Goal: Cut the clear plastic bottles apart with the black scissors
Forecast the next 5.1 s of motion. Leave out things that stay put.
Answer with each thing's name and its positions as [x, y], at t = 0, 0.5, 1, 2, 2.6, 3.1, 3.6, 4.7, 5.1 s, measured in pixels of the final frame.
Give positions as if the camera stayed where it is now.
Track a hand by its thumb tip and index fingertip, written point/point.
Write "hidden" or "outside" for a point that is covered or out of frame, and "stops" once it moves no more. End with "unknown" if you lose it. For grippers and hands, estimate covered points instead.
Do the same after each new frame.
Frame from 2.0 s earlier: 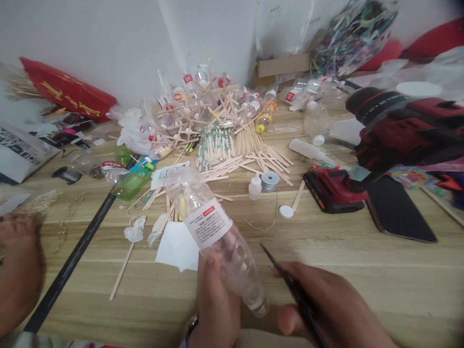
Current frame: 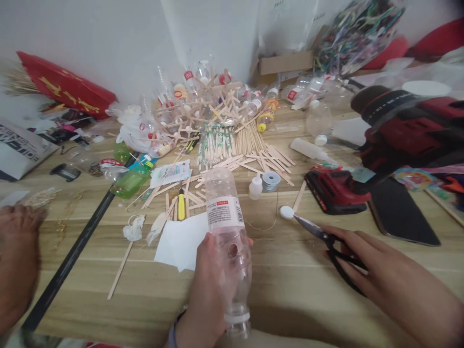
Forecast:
clear plastic bottle with white and red label: [228, 242] [221, 251] [211, 244] [222, 173] [221, 173] [221, 173] [222, 175] [224, 204] [232, 238]
black scissors: [334, 246] [336, 255] [353, 255] stops
white paper tissue: [181, 243] [181, 243] [191, 241] [203, 238] [184, 242] [198, 235] [274, 276] [173, 258] [173, 258]
left hand: [212, 225]/[235, 231] [206, 232]/[226, 238] unknown
right hand: [334, 250]/[318, 232] [343, 253]/[319, 247] [235, 254]/[222, 221] [220, 200]/[226, 178] [220, 201]/[224, 181] [220, 201]/[226, 183] [222, 201]/[227, 182] [222, 243]/[239, 225] [264, 222]/[254, 228]

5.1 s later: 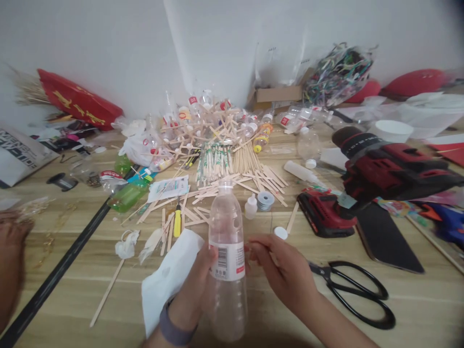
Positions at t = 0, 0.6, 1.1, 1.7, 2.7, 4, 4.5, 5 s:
clear plastic bottle with white and red label: [227, 259] [220, 254] [211, 246] [211, 237] [212, 238] [212, 226] [212, 228] [206, 229]
black scissors: [341, 282] [341, 282] [341, 282] [331, 286] [289, 265] [272, 293] [272, 291] [266, 270]
left hand: [218, 241]/[236, 237] [206, 230]/[232, 236] [200, 230]/[221, 223] [195, 222]/[220, 224] [201, 227]/[221, 229] [198, 213]/[213, 213] [208, 216]/[216, 216] [208, 215]/[207, 216]
right hand: [258, 244]/[248, 250] [297, 219]/[286, 220] [314, 222]/[305, 220] [344, 300]/[324, 268] [288, 266]/[263, 254] [252, 278]/[234, 266] [251, 279]/[233, 274] [244, 263]/[242, 277]

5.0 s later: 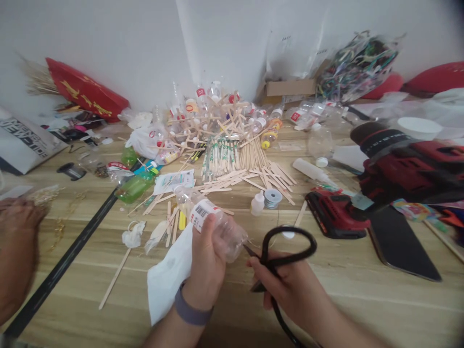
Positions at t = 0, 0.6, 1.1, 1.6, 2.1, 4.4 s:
black scissors: [274, 268] [269, 276] [271, 275] [273, 273] [271, 271] [254, 272]

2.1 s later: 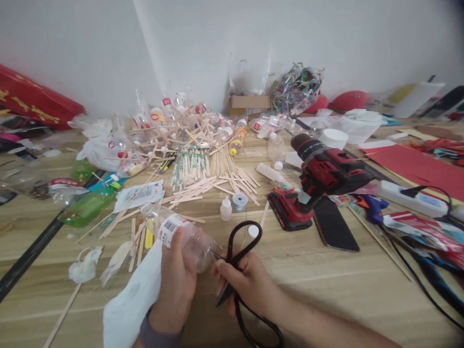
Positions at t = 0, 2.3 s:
black scissors: [236, 274] [222, 278]
right hand: [216, 257]/[210, 276] [216, 268]/[216, 269]

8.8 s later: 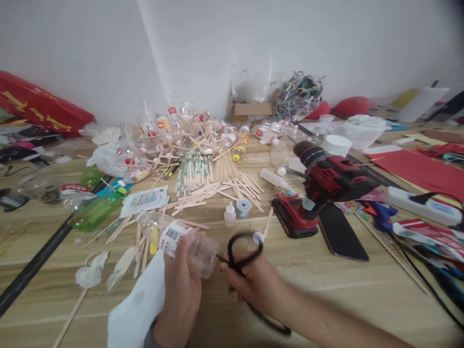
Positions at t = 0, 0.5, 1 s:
black scissors: [242, 273] [239, 282] [245, 280]
right hand: [219, 266]/[213, 279] [220, 253]/[205, 283] [219, 255]/[216, 280]

